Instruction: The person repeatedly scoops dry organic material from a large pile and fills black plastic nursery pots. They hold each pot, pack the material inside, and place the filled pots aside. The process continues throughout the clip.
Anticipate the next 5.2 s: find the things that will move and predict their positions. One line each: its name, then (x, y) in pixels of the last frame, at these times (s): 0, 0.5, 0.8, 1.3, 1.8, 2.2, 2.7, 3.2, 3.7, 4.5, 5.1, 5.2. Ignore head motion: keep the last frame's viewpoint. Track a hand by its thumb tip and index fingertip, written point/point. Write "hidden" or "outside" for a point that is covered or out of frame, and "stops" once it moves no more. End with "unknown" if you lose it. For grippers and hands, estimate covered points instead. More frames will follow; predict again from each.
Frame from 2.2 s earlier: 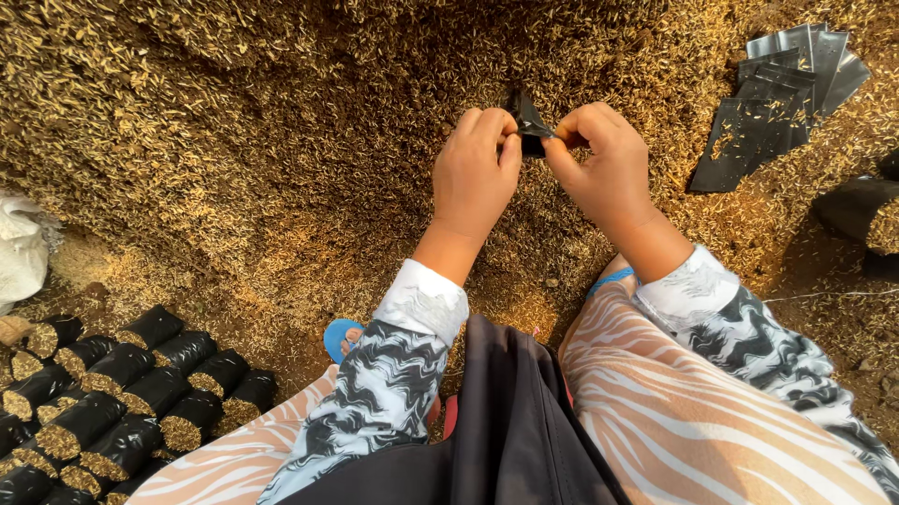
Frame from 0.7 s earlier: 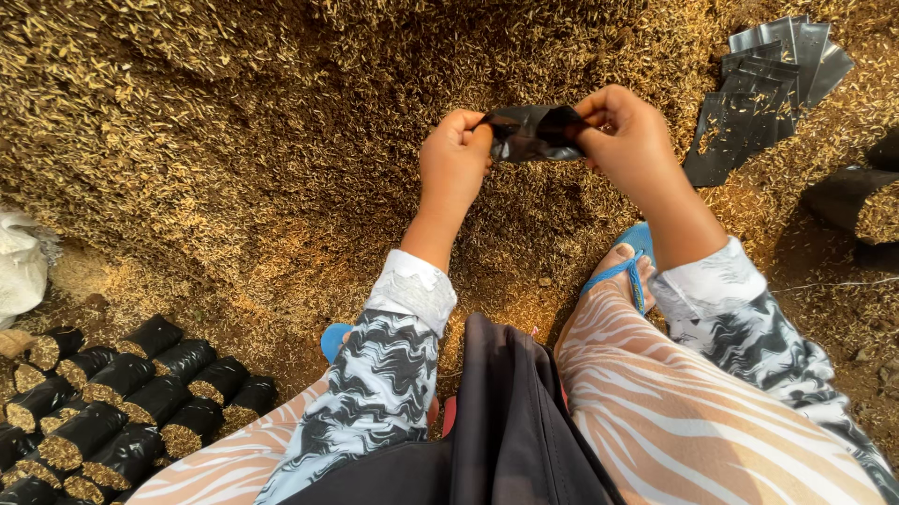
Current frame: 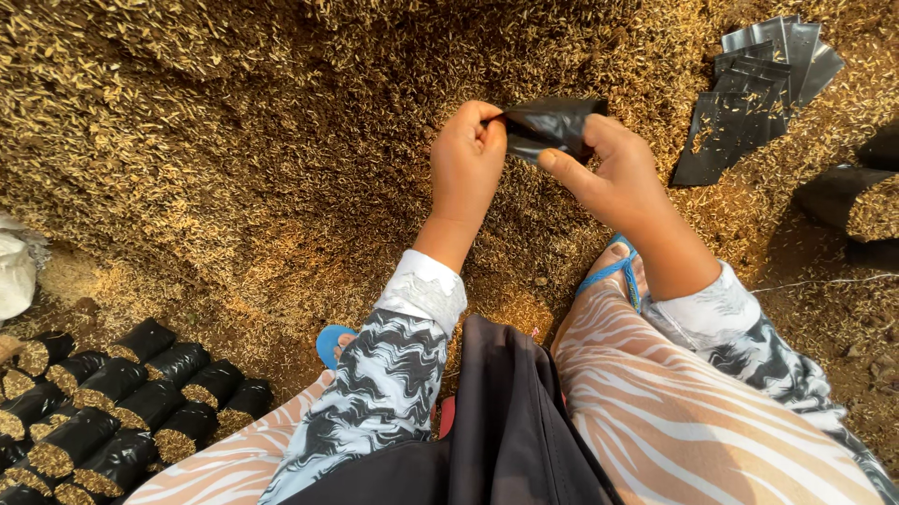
black plastic nursery bag: (551, 129) (590, 119) (564, 138) (543, 144) (564, 137) (546, 131) (541, 149) (567, 149) (561, 152) (574, 151) stops
left hand: (497, 126)/(501, 120) (507, 137)/(518, 123) (548, 96)/(510, 129) (509, 131)/(507, 144) (552, 171)/(522, 151) (528, 135)/(524, 141) (515, 148)/(508, 154) (541, 148)/(534, 154) (540, 148)/(534, 153) (533, 167)/(529, 173) stops
right hand: (550, 162)/(562, 147) (566, 141)/(564, 150) (531, 186)/(544, 180) (551, 170)/(542, 137) (656, 108)/(549, 116) (577, 146)/(544, 134) (553, 187)/(563, 132) (635, 106)/(645, 83) (563, 125)/(574, 100) (630, 107)/(629, 100) (620, 53)/(615, 50) (620, 50)/(618, 50)

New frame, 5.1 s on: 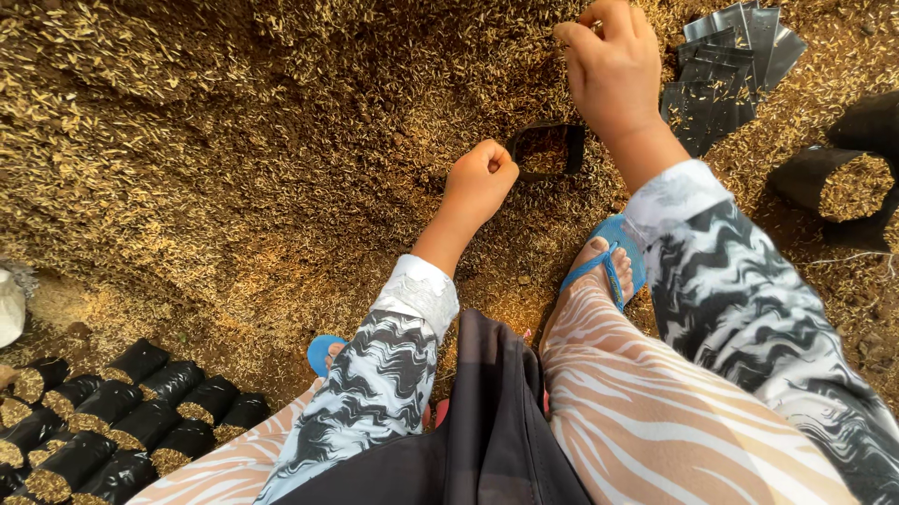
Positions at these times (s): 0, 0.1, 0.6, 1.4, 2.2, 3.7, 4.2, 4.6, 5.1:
black plastic nursery bag: (546, 151) (546, 149) (545, 149) (544, 154) (554, 154) (543, 156) (499, 115) (522, 129) (530, 157)
left hand: (511, 169)/(506, 174) (510, 167)/(506, 171) (512, 169)/(506, 172) (515, 168)/(511, 172) (541, 169)/(517, 182) (525, 161)/(504, 166) (456, 126)/(455, 137) (479, 138)/(477, 148) (509, 168)/(498, 170)
right hand: (578, 48)/(572, 46) (579, 45)/(576, 45) (590, 55)/(599, 32) (569, 161)/(562, 149) (685, 159)/(691, 156) (555, 156)/(577, 133) (499, 195)/(502, 160) (527, 185)/(513, 169) (577, 123)/(589, 107)

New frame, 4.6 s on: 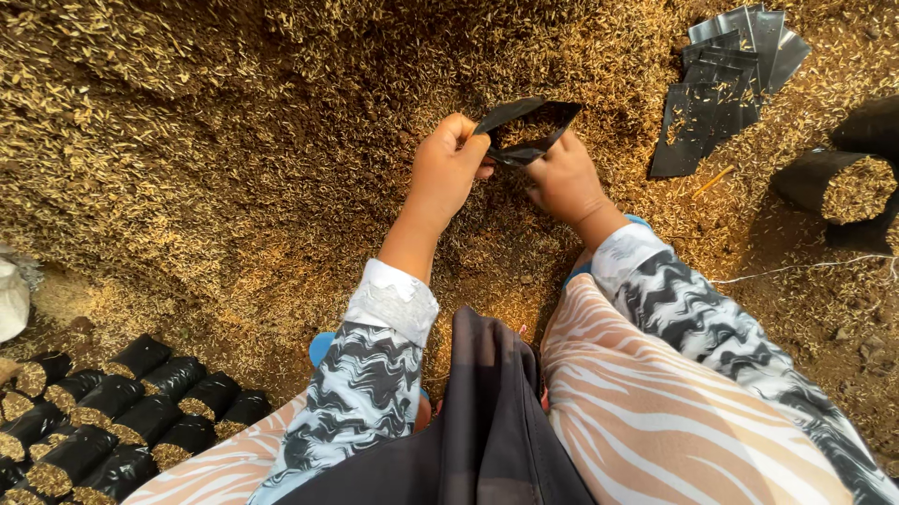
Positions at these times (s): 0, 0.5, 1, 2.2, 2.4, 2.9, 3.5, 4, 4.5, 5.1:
black plastic nursery bag: (525, 130) (533, 159) (540, 168) (544, 150) (547, 153) (555, 139) (556, 133) (548, 131) (563, 148) (531, 149)
left hand: (483, 138)/(481, 148) (511, 169)/(500, 170) (535, 132)/(526, 132) (505, 151)/(495, 170) (522, 167)/(509, 173) (534, 115)/(532, 131) (537, 134)/(524, 142) (526, 142)/(515, 153) (548, 128)/(550, 113) (517, 158)/(503, 141)
right hand: (528, 187)/(515, 170) (579, 126)/(592, 111) (543, 142)/(555, 126) (576, 143)/(582, 134) (575, 141)/(586, 135) (577, 154)/(569, 131) (562, 182)/(543, 149) (555, 181)/(533, 162) (559, 166)/(580, 164) (560, 164)/(549, 143)

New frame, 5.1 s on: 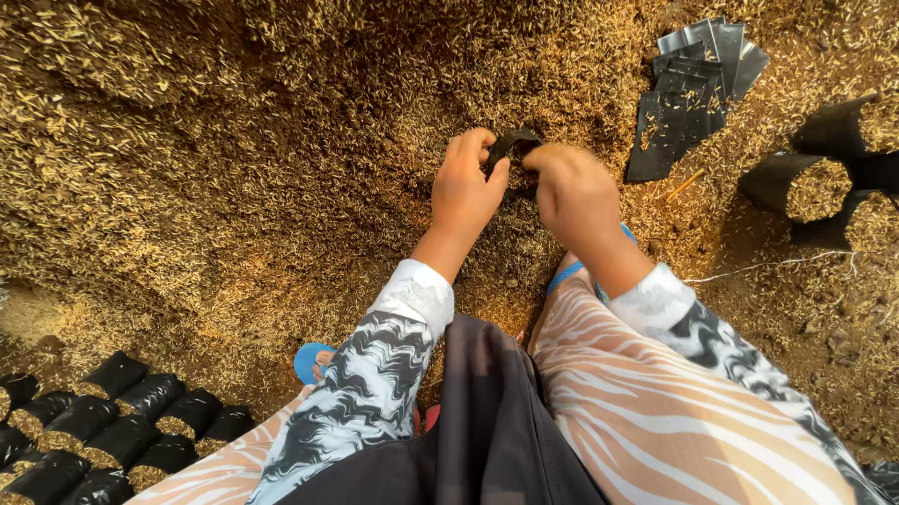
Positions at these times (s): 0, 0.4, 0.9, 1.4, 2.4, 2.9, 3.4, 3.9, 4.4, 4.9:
black plastic nursery bag: (515, 157) (523, 154) (521, 164) (535, 167) (520, 168) (529, 168) (523, 169) (521, 169) (527, 168) (522, 172)
left hand: (502, 166)/(488, 149) (500, 152)/(497, 151) (507, 184)/(491, 195) (506, 171)/(500, 176) (511, 188)/(494, 197) (514, 179)/(484, 195) (505, 176)/(481, 192) (501, 166)/(490, 165) (495, 165)/(491, 159) (506, 165)/(495, 156)
right hand: (545, 172)/(533, 151) (531, 205)/(511, 162) (542, 161)/(564, 144) (563, 79)/(588, 36) (534, 165)/(527, 148) (553, 129)/(558, 107) (543, 122)/(546, 101) (532, 150)/(535, 133) (511, 225)/(510, 181) (549, 182)/(547, 166)

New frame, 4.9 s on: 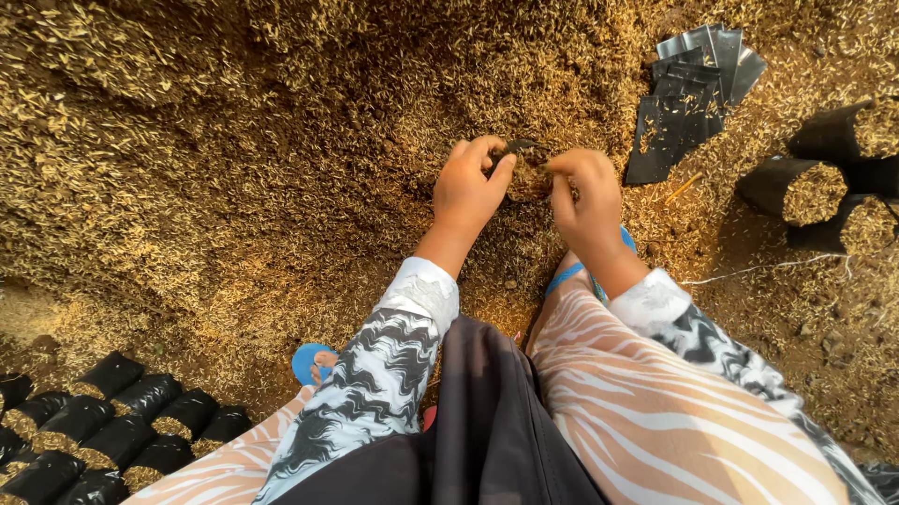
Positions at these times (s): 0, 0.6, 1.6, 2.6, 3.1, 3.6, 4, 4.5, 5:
black plastic nursery bag: (524, 171) (530, 168) (517, 168) (522, 170) (522, 162) (513, 175) (739, 106) (783, 96) (809, 101)
left hand: (508, 164)/(497, 155) (511, 159)/(499, 145) (501, 183)/(490, 193) (513, 154)/(504, 156) (509, 175)/(487, 190) (508, 175)/(488, 189) (571, 161)/(558, 172) (571, 175)/(562, 185) (565, 180)/(555, 190)
right hand: (551, 181)/(550, 164) (568, 144)/(564, 120) (545, 173)/(529, 160) (523, 154)/(525, 139) (516, 226)/(519, 176) (511, 214)/(501, 146) (723, 146)/(770, 87) (780, 123)/(824, 76) (645, 146)/(686, 140)

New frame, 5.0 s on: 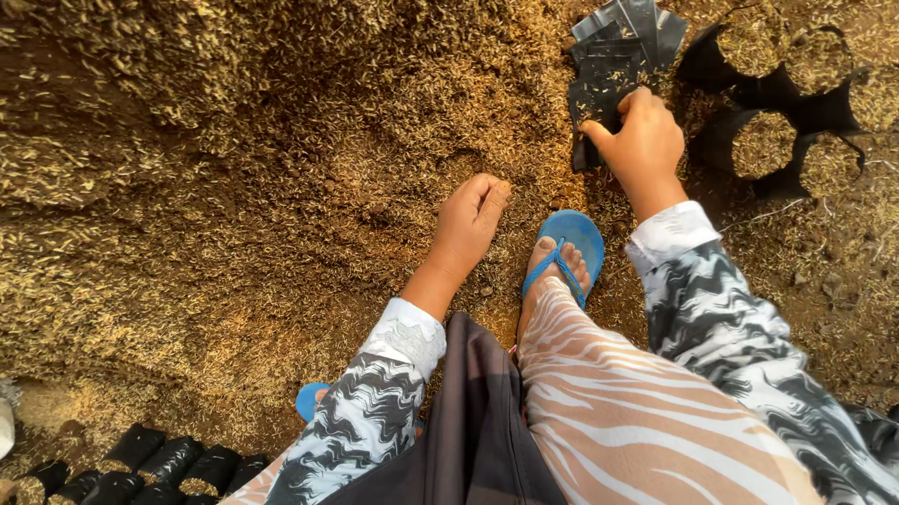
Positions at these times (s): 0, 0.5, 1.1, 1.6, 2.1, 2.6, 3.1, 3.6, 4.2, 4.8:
black plastic nursery bag: (594, 118) (560, 141) (487, 162) (481, 161) (480, 155) (480, 176) (504, 194) (474, 186) (481, 176) (472, 186)
left hand: (505, 186)/(500, 197) (520, 205)/(516, 185) (480, 189)/(471, 190) (475, 192)/(478, 184) (482, 187)/(475, 178) (474, 181)/(477, 182) (489, 183)/(491, 168) (489, 192)/(476, 198) (478, 204)/(458, 183) (467, 186)/(458, 181)
right hand: (589, 127)/(627, 114) (563, 139)/(570, 142) (488, 181)/(492, 172) (486, 191)/(486, 160) (497, 188)/(495, 153) (495, 187)/(499, 173) (516, 196)/(507, 162) (497, 183)/(510, 172) (509, 183)/(512, 179) (506, 207)/(491, 199)

